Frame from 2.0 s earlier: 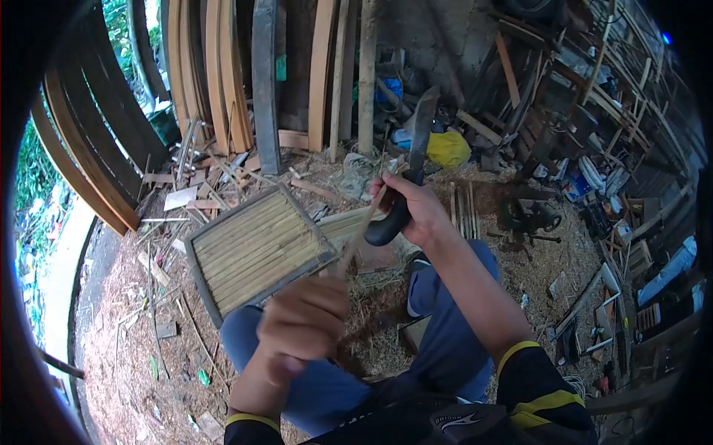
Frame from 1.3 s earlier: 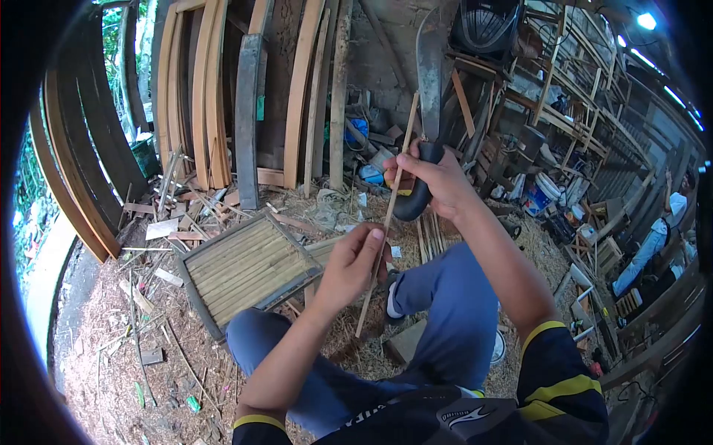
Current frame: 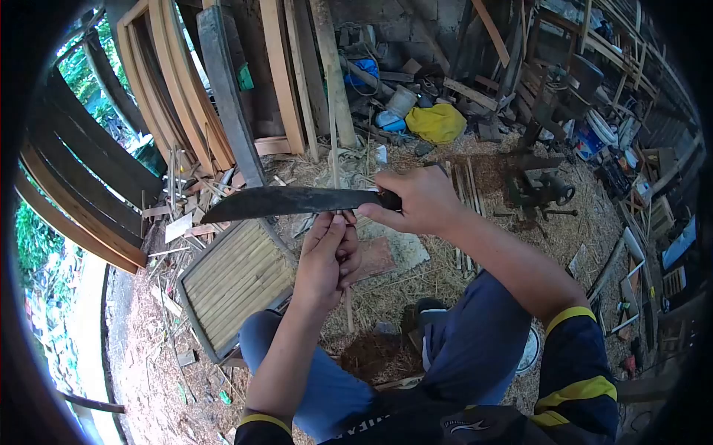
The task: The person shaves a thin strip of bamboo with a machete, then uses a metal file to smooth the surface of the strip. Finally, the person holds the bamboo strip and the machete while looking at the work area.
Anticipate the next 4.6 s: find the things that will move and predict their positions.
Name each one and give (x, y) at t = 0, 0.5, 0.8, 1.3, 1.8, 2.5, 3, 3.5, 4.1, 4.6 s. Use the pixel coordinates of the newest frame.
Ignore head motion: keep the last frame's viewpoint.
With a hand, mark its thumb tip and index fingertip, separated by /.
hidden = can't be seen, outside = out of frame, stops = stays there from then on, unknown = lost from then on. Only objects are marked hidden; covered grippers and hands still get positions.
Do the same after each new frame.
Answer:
machete with black handle: (325, 199) (313, 213) (295, 230) (298, 209) (308, 202) (341, 161) (335, 178) (310, 243) (338, 201) (323, 215)
thin bamboo strip: (341, 228) (334, 234) (319, 247) (305, 247) (310, 250) (325, 254) (311, 257) (309, 263) (325, 264) (315, 256)
left hand: (339, 215)/(353, 220) (331, 227)/(337, 241) (318, 240)/(324, 255) (302, 245)/(311, 260) (308, 250)/(318, 266) (321, 269)/(328, 284) (308, 266)/(319, 271) (309, 257)/(319, 273) (321, 269)/(330, 286) (314, 261)/(325, 277)
right hand: (363, 214)/(392, 196) (353, 226)/(385, 205) (341, 236)/(369, 212) (341, 222)/(369, 202) (350, 209)/(377, 197) (380, 178)/(406, 177) (368, 194)/(398, 197) (343, 250)/(374, 227) (376, 206)/(400, 195) (361, 226)/(391, 211)

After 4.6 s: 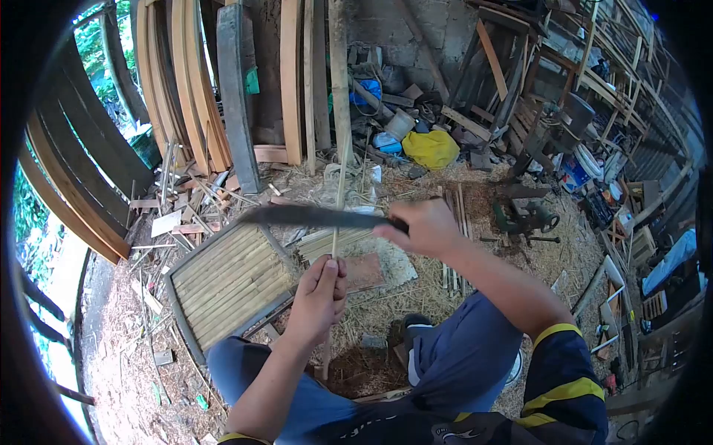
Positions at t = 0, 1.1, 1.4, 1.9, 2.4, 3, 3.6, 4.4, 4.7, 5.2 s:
machete with black handle: (341, 219) (364, 171) (381, 153) (346, 195) (348, 214) (387, 163) (339, 211) (344, 217) stops
thin bamboo strip: (334, 256) (336, 272) (333, 271) (332, 262) (342, 263) (344, 265) (336, 254) (338, 260) (335, 262) (341, 267)
left hand: (333, 261)/(343, 277) (336, 279)/(342, 294) (333, 279)/(340, 294) (334, 269)/(342, 278) (340, 268)/(347, 281) (340, 276)/(350, 291) (334, 260)/(346, 267) (338, 259)/(347, 274) (336, 260)/(344, 276) (342, 271)/(350, 286)
right hand: (379, 232)/(403, 222) (397, 197)/(415, 198) (411, 176)/(427, 188) (386, 217)/(406, 216) (382, 223)/(406, 212) (407, 184)/(422, 189) (382, 230)/(408, 220) (377, 218)/(402, 211) (376, 233)/(402, 222) (385, 223)/(408, 213)

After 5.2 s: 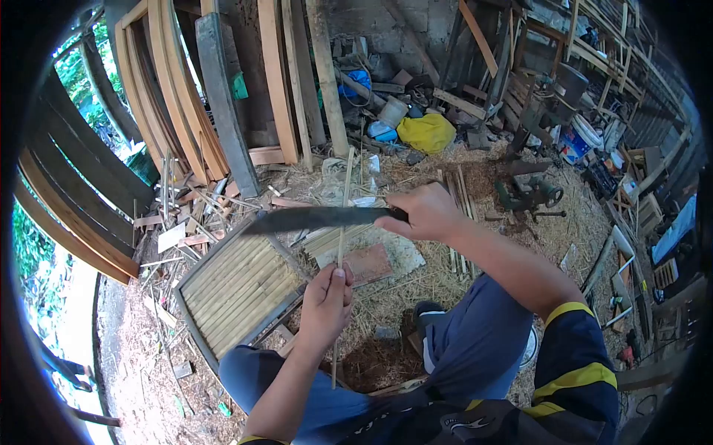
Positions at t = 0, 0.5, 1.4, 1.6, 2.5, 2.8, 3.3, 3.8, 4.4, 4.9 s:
machete with black handle: (343, 216) (359, 143) (331, 243) (332, 232) (336, 228) (339, 204) (337, 217) (346, 225) (355, 202) (368, 186)
left hand: (341, 268)/(351, 283) (338, 263)/(349, 270) (337, 256)/(350, 267) (336, 254)/(347, 267) (338, 258)/(346, 270) (346, 266)/(354, 279) (342, 263)/(350, 278) (345, 267)/(354, 280) (344, 271)/(353, 284) (347, 276)/(356, 289)
right hand: (381, 215)/(404, 202) (393, 168)/(412, 192) (361, 251)/(392, 229) (359, 242)/(390, 223) (361, 238)/(391, 221) (366, 223)/(392, 210) (364, 236)/(394, 221) (377, 232)/(405, 218) (378, 217)/(405, 210) (389, 202)/(414, 201)

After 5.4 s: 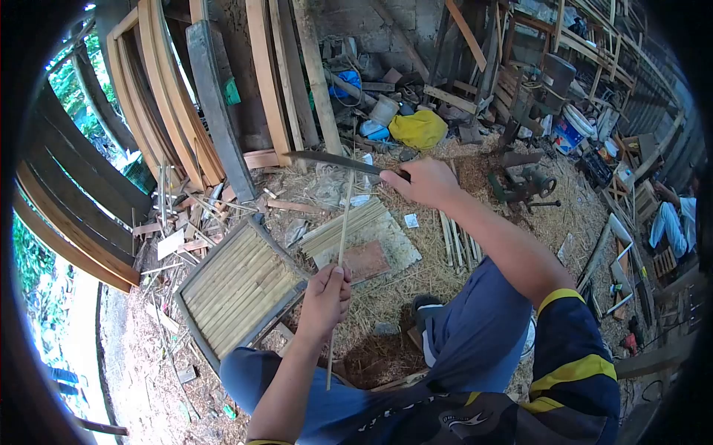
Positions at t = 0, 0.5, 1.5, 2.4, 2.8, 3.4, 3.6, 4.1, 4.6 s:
machete with black handle: (361, 167) (349, 161) (335, 205) (346, 195) (348, 174) (331, 202) (332, 240) (326, 233) (340, 208)
right hand: (384, 177)/(410, 184) (378, 178)/(404, 192) (362, 216)/(392, 205) (374, 208)/(395, 198) (372, 188)/(400, 196) (357, 214)/(388, 203) (361, 231)/(388, 215) (357, 237)/(382, 220) (370, 202)/(396, 196)

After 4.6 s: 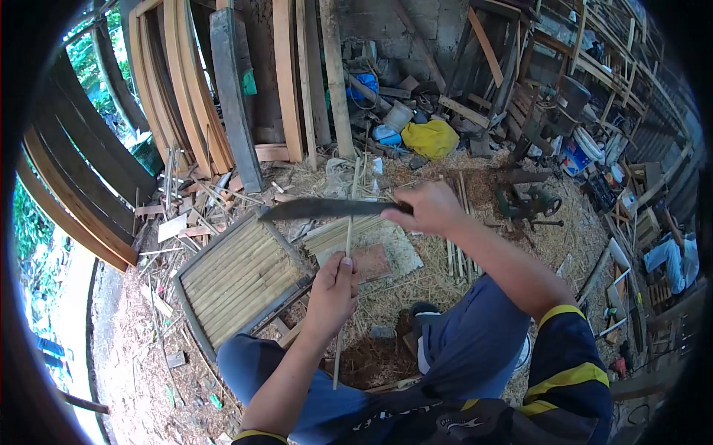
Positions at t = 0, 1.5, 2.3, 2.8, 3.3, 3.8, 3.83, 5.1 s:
machete with black handle: (354, 207) (377, 148) (340, 217) (348, 190) (359, 168) (345, 213) (340, 232) (353, 171)
right hand: (386, 204)/(409, 200) (398, 172)/(422, 183) (371, 230)/(398, 214) (375, 211)/(403, 201) (388, 191)/(411, 199) (373, 232)/(400, 221) (373, 233)/(400, 221) (381, 194)/(403, 192)

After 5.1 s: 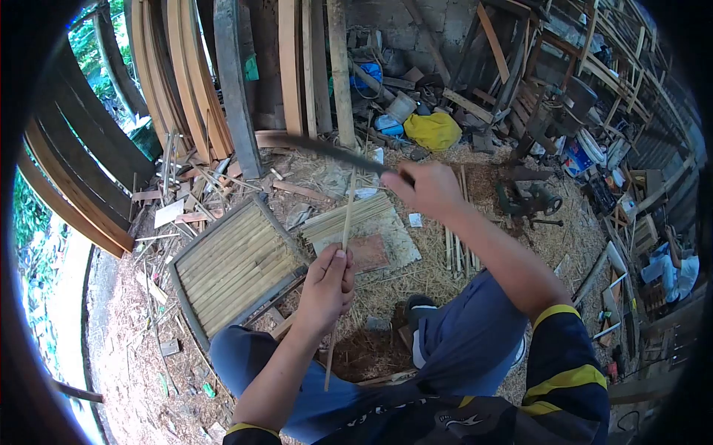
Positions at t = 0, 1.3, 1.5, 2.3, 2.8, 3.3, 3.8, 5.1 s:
machete with black handle: (356, 159) (344, 204) (345, 193) (350, 197) (346, 205) (365, 158) (351, 212) (358, 165)
left hand: (343, 251)/(351, 265) (344, 253)/(351, 271) (343, 251)/(350, 268) (350, 258)/(357, 275) (353, 255)/(359, 266) (359, 259)/(364, 272) (352, 256)/(358, 269) (350, 251)/(358, 270)
right hand: (385, 184)/(407, 183) (379, 215)/(406, 204) (377, 203)/(404, 193) (378, 209)/(405, 196) (377, 220)/(404, 209) (392, 186)/(417, 182) (383, 216)/(409, 202) (387, 188)/(414, 184)

